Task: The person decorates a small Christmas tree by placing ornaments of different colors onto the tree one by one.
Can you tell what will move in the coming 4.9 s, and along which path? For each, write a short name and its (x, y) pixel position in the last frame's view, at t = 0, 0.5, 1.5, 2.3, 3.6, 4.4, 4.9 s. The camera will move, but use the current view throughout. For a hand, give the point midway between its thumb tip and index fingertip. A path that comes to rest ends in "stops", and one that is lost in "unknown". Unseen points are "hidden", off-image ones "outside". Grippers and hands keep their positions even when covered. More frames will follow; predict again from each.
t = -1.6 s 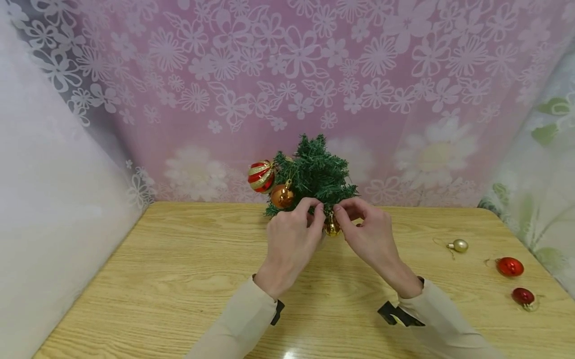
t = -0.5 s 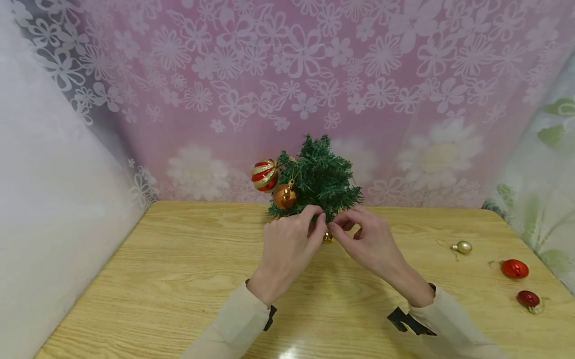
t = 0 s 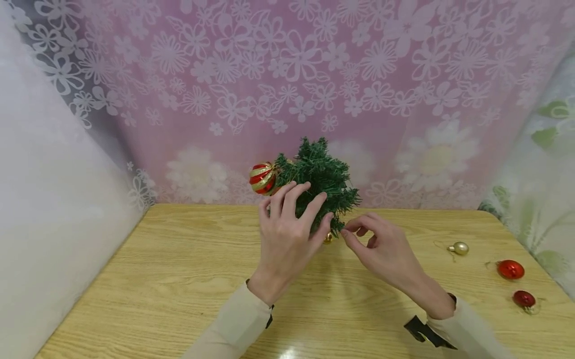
pale matte gold ornament: (461, 248) (461, 248) (461, 248) (461, 248) (463, 247) (456, 252) (445, 245)
left hand: (333, 205) (333, 194) (328, 192) (319, 195) (304, 195) (299, 193) (299, 191)
right hand: (350, 233) (372, 232) (423, 227) (438, 230) (458, 246) (450, 253) (441, 248)

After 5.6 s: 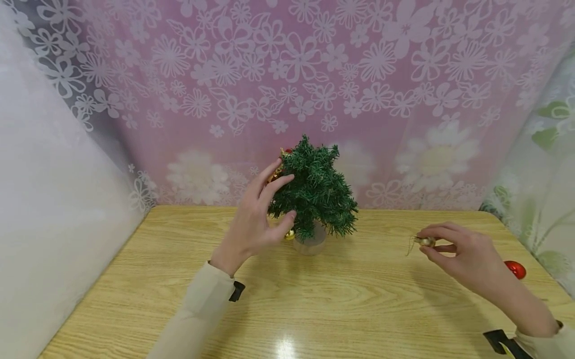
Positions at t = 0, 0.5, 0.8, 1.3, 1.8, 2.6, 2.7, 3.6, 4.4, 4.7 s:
pale matte gold ornament: (428, 241) (415, 242) (406, 246) (384, 261) (375, 270) (386, 277) (385, 278) hidden (347, 264) (343, 253)
left hand: (301, 194) (327, 233) (344, 249) (362, 262) (361, 272) (351, 265) (353, 267) (352, 271) (338, 245) (333, 238)
right hand: (425, 246) (413, 248) (405, 253) (386, 267) (377, 277) (375, 279) (373, 277) (369, 278) (361, 251) (355, 237)

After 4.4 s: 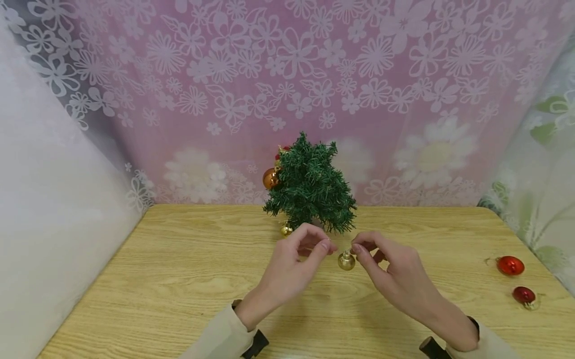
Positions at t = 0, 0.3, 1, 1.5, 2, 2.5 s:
pale matte gold ornament: (346, 261) (342, 250) (333, 223) (327, 206) stops
left hand: (336, 242) (331, 235) (319, 200) (317, 176) (316, 176) (317, 183)
right hand: (359, 248) (354, 234) (339, 198) (334, 179) (330, 182) (330, 190)

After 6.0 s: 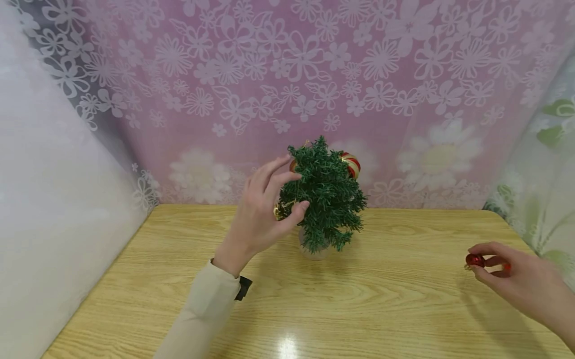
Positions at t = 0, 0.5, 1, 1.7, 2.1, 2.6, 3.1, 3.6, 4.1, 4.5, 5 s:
small dark red ornament: (474, 261) (449, 247) (421, 242) (395, 251) (383, 255) (389, 260) (389, 273) (361, 268) (341, 241) (335, 231) (331, 222)
left hand: (309, 191) (329, 221) (348, 250) (366, 259) (366, 260) (350, 250) (348, 256) (341, 250) (327, 225) (324, 205) (325, 193)
right hand: (473, 264) (450, 253) (426, 251) (402, 260) (391, 265) (386, 269) (372, 270) (368, 252) (354, 225) (349, 210) (344, 195)

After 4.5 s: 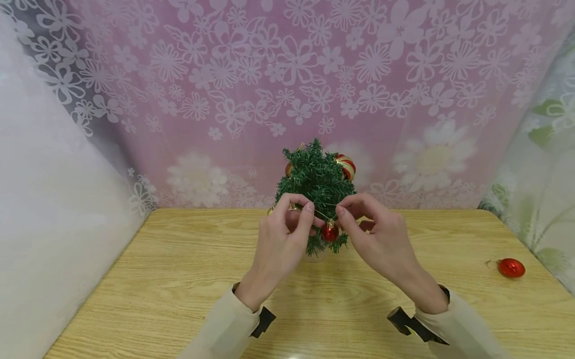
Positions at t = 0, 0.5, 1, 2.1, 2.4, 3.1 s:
left hand: (320, 207) (320, 195) (323, 199) (332, 203) stops
right hand: (344, 212) (339, 197) (335, 200) (372, 213) (406, 215) (448, 228)

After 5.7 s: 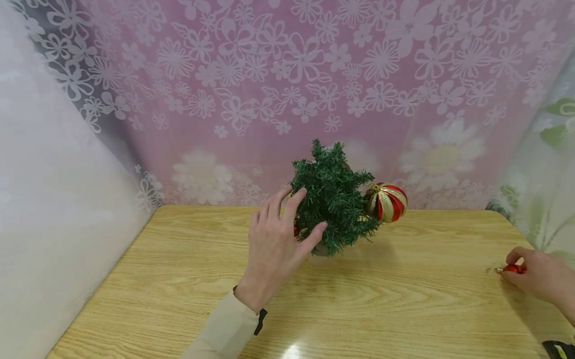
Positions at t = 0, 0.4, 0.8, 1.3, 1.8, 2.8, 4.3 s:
bright red ornament: hidden hidden (491, 250) (478, 239) (466, 237) (420, 246) (402, 266)
left hand: (321, 207) (325, 205) (324, 204) (325, 208) (340, 226) (359, 247) (360, 253)

